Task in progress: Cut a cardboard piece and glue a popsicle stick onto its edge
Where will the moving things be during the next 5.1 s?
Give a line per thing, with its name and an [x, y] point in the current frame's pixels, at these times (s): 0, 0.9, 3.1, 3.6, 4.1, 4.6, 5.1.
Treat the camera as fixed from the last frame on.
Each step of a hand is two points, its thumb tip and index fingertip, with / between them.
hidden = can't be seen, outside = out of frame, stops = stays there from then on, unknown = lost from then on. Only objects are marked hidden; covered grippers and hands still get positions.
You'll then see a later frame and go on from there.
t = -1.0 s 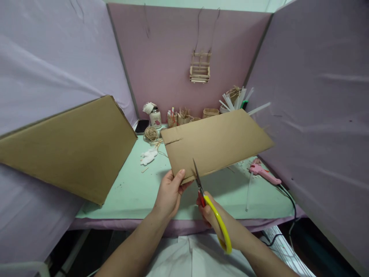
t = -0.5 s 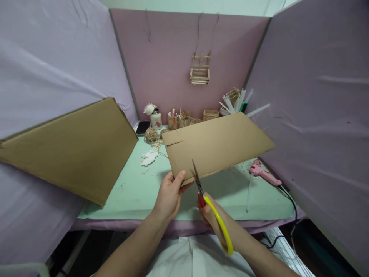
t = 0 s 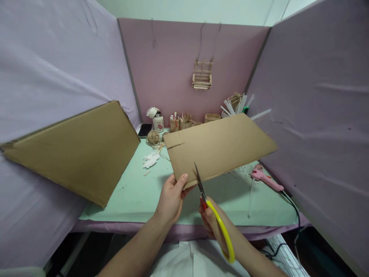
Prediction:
rectangular brown cardboard sheet: [217, 147] [217, 149] [221, 158] [217, 163] stops
scissors with red and yellow handles: [206, 203] [210, 207] [208, 213] [206, 215] stops
right hand: [204, 208]/[201, 216] [199, 210]/[206, 217] [205, 216]/[204, 228] [202, 218]/[202, 233] [203, 216]/[205, 232] [206, 222]/[201, 233] [203, 219]/[204, 235]

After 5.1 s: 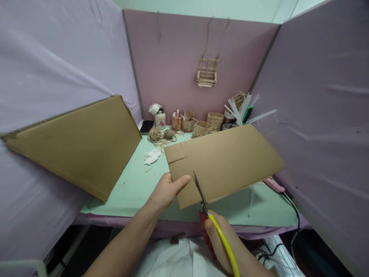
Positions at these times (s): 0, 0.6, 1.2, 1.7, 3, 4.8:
left hand: [191, 176]/[193, 172] [191, 173]/[192, 171] [186, 170]/[187, 168] [185, 172]/[186, 168] [185, 175]/[186, 171] [185, 175]/[185, 170]
right hand: [205, 217]/[204, 232] [203, 212]/[206, 229] [200, 212]/[201, 230] [197, 209]/[202, 230] [195, 206]/[193, 228] unknown

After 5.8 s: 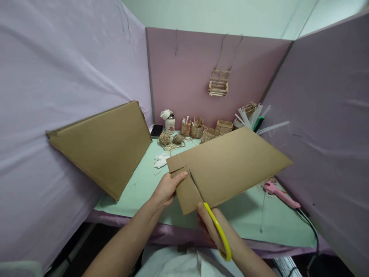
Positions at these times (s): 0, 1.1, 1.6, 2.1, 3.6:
rectangular brown cardboard sheet: [226, 166] [227, 169] [225, 170] [216, 174] [227, 179]
scissors with red and yellow handles: hidden [199, 210] [200, 208] [201, 208] [190, 201]

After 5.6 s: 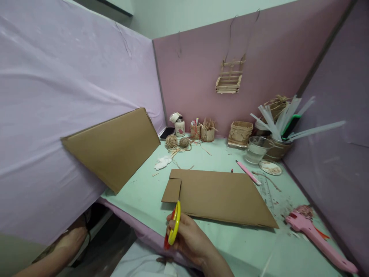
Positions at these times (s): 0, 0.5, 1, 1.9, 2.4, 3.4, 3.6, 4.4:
rectangular brown cardboard sheet: [217, 197] [217, 197] [217, 197] [205, 195] [200, 189] [199, 188] [197, 185] [194, 183]
scissors with red and yellow handles: [175, 216] [176, 214] [178, 216] [180, 219] [183, 213] [182, 213] [181, 212] [180, 206]
right hand: [169, 221]/[169, 219] [169, 221]/[169, 218] [171, 226]/[170, 218] [167, 226]/[172, 225] [178, 209]/[177, 221] [175, 208]/[175, 225] [176, 205]/[173, 220] [175, 200]/[176, 223]

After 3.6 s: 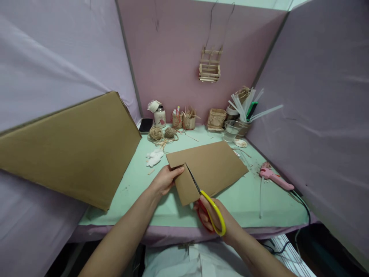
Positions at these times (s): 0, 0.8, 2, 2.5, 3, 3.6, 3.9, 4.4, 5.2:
rectangular brown cardboard sheet: [206, 168] [202, 168] [209, 155] [214, 147] [203, 141] [202, 141] [202, 143] [203, 146] [206, 152]
scissors with red and yellow handles: [203, 197] [199, 192] hidden hidden [191, 158] [188, 159] [186, 158] [185, 160] [177, 176]
left hand: [187, 168]/[185, 163] [182, 167]/[182, 162] [189, 146]/[186, 144] [190, 138]/[187, 133] [182, 134]/[180, 130] [179, 135]/[178, 131] [179, 137]/[177, 134] [178, 140]/[176, 138] [155, 143]/[154, 147]

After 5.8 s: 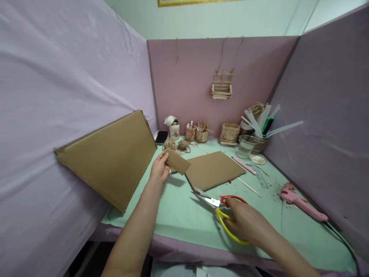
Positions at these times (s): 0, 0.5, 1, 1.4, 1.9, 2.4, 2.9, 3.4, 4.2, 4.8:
rectangular brown cardboard sheet: [212, 169] [212, 169] [210, 165] [208, 163] [146, 144] [135, 158] stops
scissors with red and yellow handles: [219, 206] [222, 208] [222, 208] [222, 208] [222, 208] [222, 208] [222, 208] [221, 206] [206, 160] [205, 155]
small rectangular cardboard piece: [177, 162] [199, 170] [217, 167] [214, 166] [213, 168] [213, 167] [195, 161] [187, 150] [178, 146] [211, 179]
left hand: [170, 152]/[168, 150] [187, 158]/[190, 155] unknown
right hand: [228, 219]/[225, 213] [213, 179]/[214, 176] [223, 170]/[223, 171] [222, 171]/[222, 172] [221, 172]/[221, 173] [222, 172]/[220, 173] [229, 200]/[228, 197] [239, 221]/[233, 208] [210, 161]/[212, 159] [214, 179]/[213, 164]

